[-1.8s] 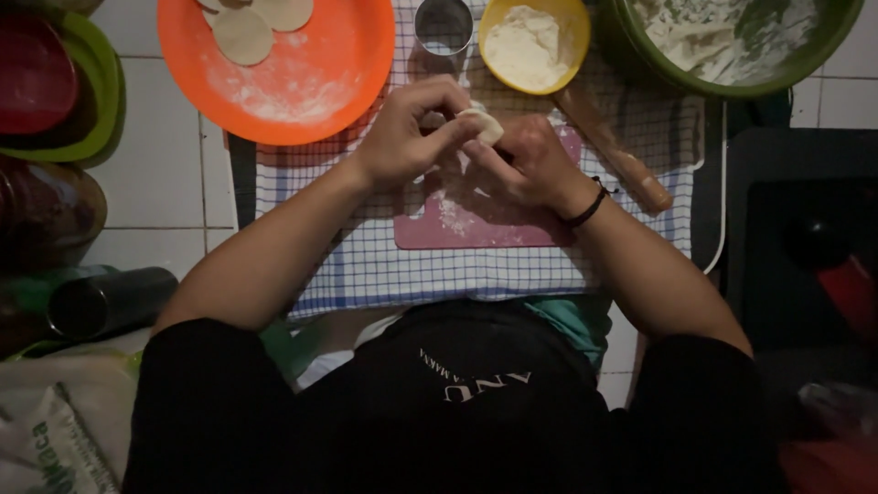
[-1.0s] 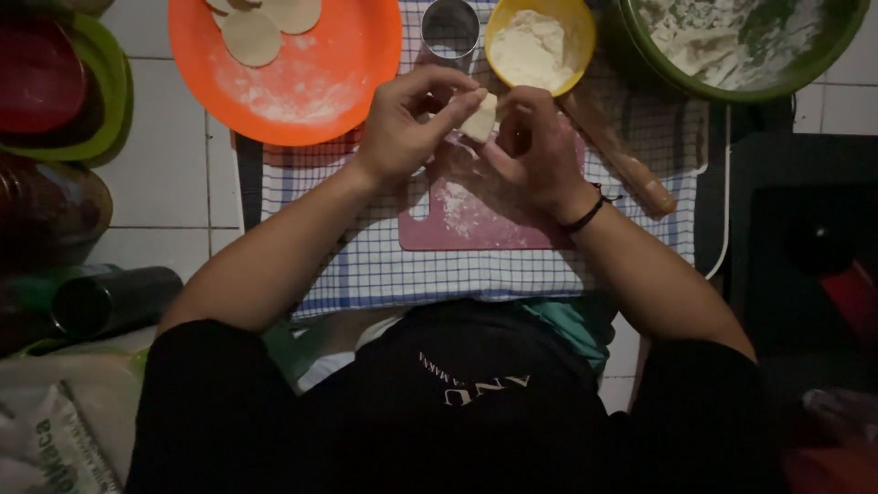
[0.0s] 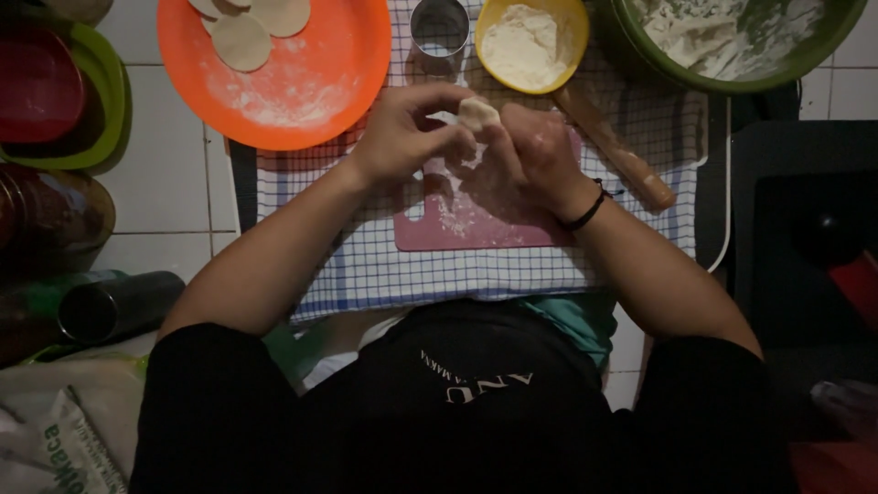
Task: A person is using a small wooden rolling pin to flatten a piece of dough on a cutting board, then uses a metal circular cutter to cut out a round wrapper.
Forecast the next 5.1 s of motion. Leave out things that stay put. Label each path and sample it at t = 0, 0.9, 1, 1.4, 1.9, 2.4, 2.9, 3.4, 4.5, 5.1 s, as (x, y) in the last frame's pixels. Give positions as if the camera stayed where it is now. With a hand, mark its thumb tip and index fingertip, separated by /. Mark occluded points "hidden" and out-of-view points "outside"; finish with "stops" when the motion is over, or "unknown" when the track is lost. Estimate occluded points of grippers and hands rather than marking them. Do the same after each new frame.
small piece of pale dough: (477, 115) (481, 132) (483, 135) (490, 135) (491, 121) (498, 116) (494, 118) (481, 135) (483, 124) (487, 137)
left hand: (474, 136)/(483, 104) (490, 157)/(487, 134) (488, 160)/(486, 139) (485, 157)/(483, 144) (482, 138)/(494, 128) (477, 119)/(484, 106) (480, 116)/(483, 110) (481, 130)/(483, 129) (485, 128)/(481, 118) (478, 126)/(471, 128)
right hand: (492, 127)/(507, 146) (520, 113)/(520, 151) (502, 119)/(519, 152) (519, 116)/(521, 151) (500, 123)/(517, 156) (487, 132)/(466, 118) (480, 133)/(476, 136) (472, 149)/(478, 151) (477, 142)/(485, 150) (488, 133)/(480, 114)

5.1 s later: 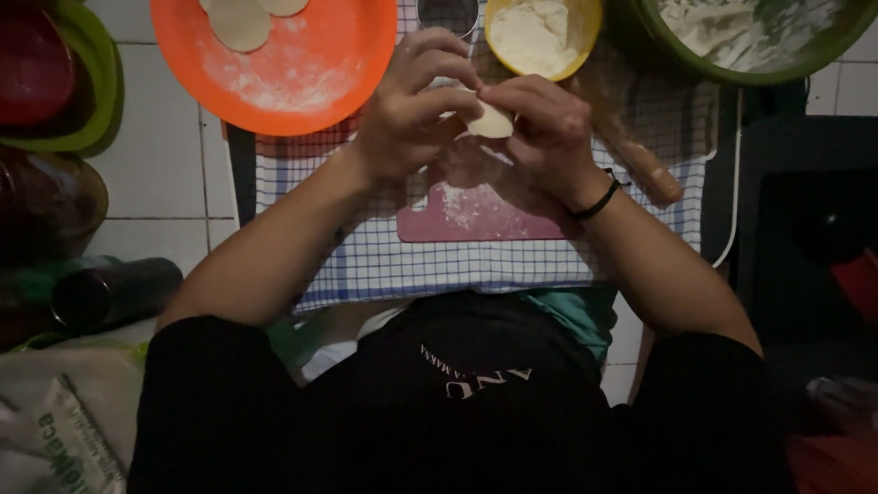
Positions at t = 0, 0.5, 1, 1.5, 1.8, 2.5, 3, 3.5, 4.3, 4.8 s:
left hand: (481, 109)/(474, 111) (477, 109)/(468, 112) (483, 108)/(472, 109) (476, 99)/(474, 102) (474, 102)/(466, 106) (478, 104)/(486, 100) (483, 107)/(476, 102) (475, 106)/(474, 108) (470, 99)/(467, 111) (471, 95)/(483, 81)

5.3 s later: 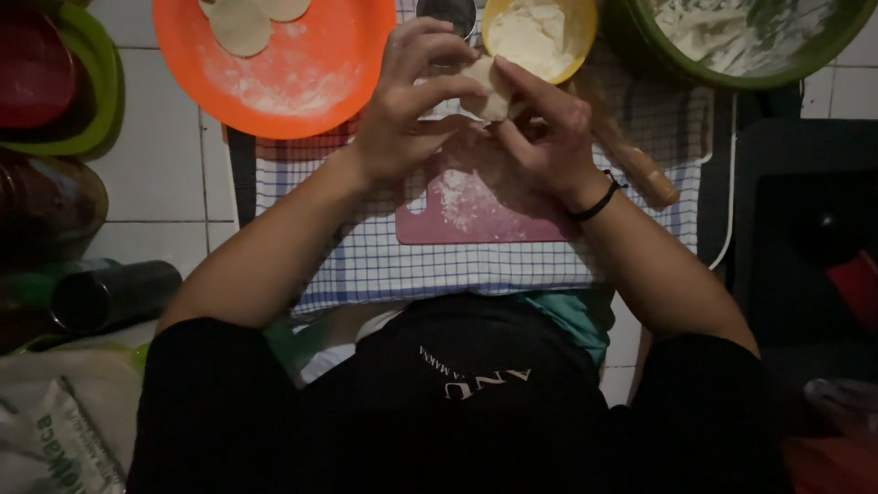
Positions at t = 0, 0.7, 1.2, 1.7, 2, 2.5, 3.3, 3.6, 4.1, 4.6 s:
small piece of pale dough: (487, 89) (491, 93) (486, 96) (482, 98) (491, 98) (482, 109) (480, 89) (479, 100) (483, 101) (476, 94)
left hand: (480, 109)/(480, 92) (474, 101)/(470, 100) (484, 116)/(488, 87) (479, 114)/(487, 84) (477, 112)/(483, 91) (473, 116)/(475, 112) (474, 95)/(478, 77) (475, 103)/(480, 92) (482, 106)/(484, 97) (477, 101)/(475, 90)
right hand: (502, 115)/(502, 65) (489, 118)/(516, 52) (491, 107)/(501, 95) (494, 101)/(495, 82) (492, 103)/(488, 84) (502, 118)/(490, 105) (490, 101)/(496, 92) (483, 110)/(490, 103) (485, 108)/(491, 99) (491, 98)/(493, 98)

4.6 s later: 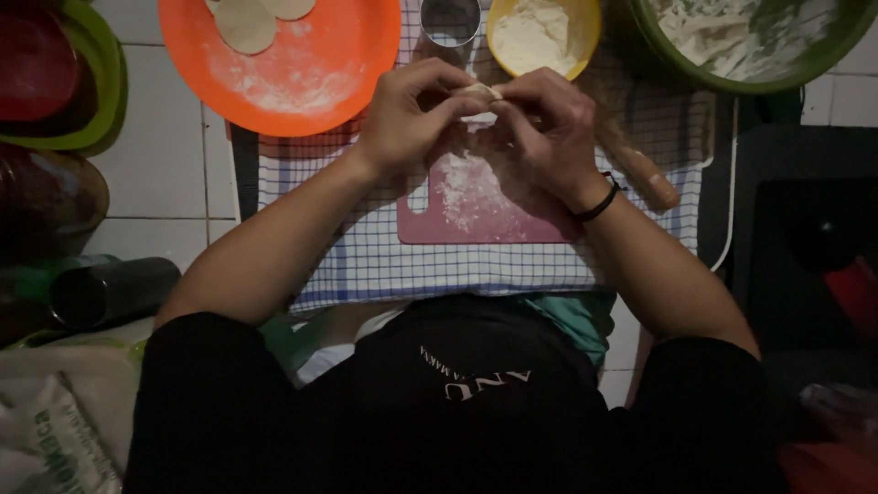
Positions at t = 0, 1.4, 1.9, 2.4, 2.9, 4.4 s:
small piece of pale dough: (479, 93) (483, 95) (485, 109) (486, 113) (486, 103) (480, 111)
left hand: (480, 101)/(478, 90) (473, 97)/(466, 99) (482, 98)/(474, 100) (487, 116)/(486, 107) (486, 107)/(479, 111) (486, 103)/(475, 54)
right hand: (495, 98)/(497, 98) (488, 105)/(496, 91) (478, 123)/(477, 90) (491, 125)/(473, 104) (485, 121)/(469, 112) (480, 123)/(470, 94)

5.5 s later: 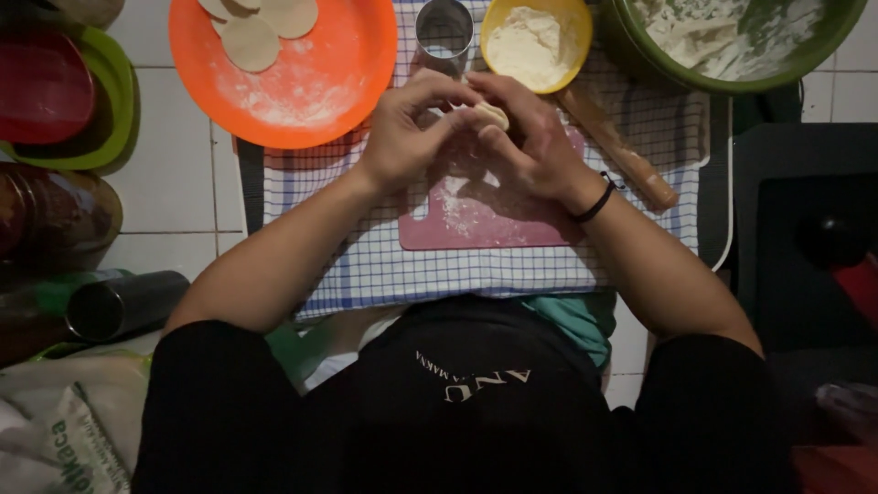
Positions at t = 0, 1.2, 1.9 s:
small piece of pale dough: (490, 117) (471, 102) (511, 108)
left hand: (477, 111)/(479, 103) (466, 92)/(473, 115) (492, 128)/(484, 81)
right hand: (482, 129)/(470, 78) (487, 130)/(481, 143) (510, 102)/(480, 91)

